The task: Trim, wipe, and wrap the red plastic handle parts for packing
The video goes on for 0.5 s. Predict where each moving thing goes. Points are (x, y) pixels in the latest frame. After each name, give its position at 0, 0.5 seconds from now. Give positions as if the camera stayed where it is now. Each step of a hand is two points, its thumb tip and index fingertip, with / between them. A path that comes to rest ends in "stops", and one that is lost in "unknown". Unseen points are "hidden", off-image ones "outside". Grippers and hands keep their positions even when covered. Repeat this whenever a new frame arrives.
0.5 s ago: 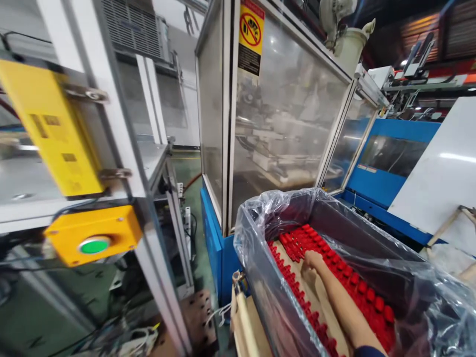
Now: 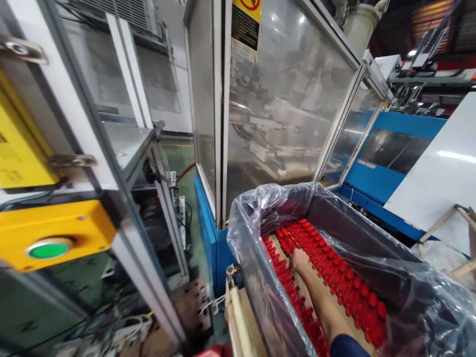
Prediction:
right hand: (291, 257)/(295, 254) (316, 219)/(318, 225)

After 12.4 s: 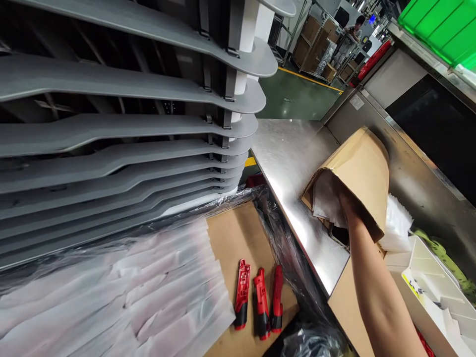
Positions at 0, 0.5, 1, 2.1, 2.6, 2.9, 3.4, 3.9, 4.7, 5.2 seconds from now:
red and black plastic handle: (277, 297) (277, 297) (277, 297) (280, 295) (284, 294) (304, 309) (311, 307) (298, 314) (293, 324) (285, 335)
white foam sleeve: hidden hidden (349, 301) (241, 287) (254, 247) (257, 243) (261, 251) (257, 250) (268, 274) (264, 288)

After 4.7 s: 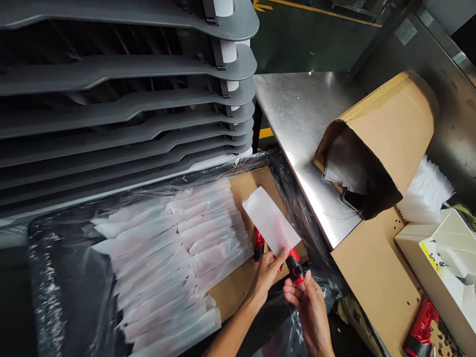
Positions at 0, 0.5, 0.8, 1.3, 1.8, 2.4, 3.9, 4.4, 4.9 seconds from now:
red and black plastic handle: (292, 262) (285, 268) (282, 265) (288, 271) (286, 275) (269, 292) hidden hidden hidden
white foam sleeve: (271, 221) (266, 230) (259, 232) (272, 247) (279, 259) (268, 292) (226, 274) stops
white foam sleeve: hidden hidden hidden hidden hidden hidden hidden (320, 253) (281, 265)
left hand: (290, 249)/(286, 260) (281, 256)/(280, 245) (271, 240)/(274, 237) (278, 251)/(283, 256) (280, 264)/(289, 268) (272, 294)/(269, 296) (218, 278)/(222, 276) (299, 303)/(286, 262) (275, 264)/(274, 256)
right hand: (306, 272)/(294, 279) (297, 275)/(288, 282) (286, 278)/(292, 263) (291, 283)/(292, 268) (300, 276)/(301, 272) (308, 295)/(303, 286) (346, 171)/(348, 169) (313, 247)/(313, 255) (306, 263)/(309, 250)

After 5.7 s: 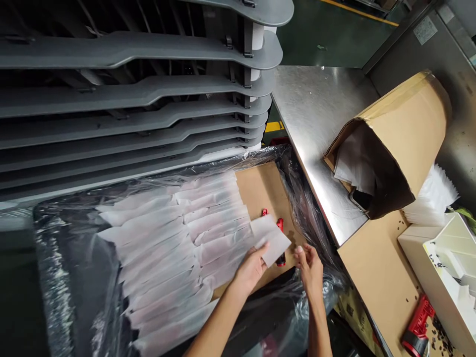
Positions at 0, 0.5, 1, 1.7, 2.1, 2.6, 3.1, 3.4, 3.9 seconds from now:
red and black plastic handle: (280, 242) (306, 247) (366, 259) hidden (375, 317) (364, 318) (357, 317) (362, 319) (362, 347)
white foam sleeve: (270, 239) (260, 225) (279, 233) (286, 264) (279, 235) (274, 226) (284, 227) (298, 246) (293, 271)
left hand: (270, 244)/(272, 239) (266, 227)/(262, 227) (285, 250)/(286, 252) (279, 262)/(281, 260) (291, 253)/(288, 250) (287, 241)/(283, 239) (289, 243)/(288, 245) (301, 263)/(300, 264) (295, 269)/(302, 277)

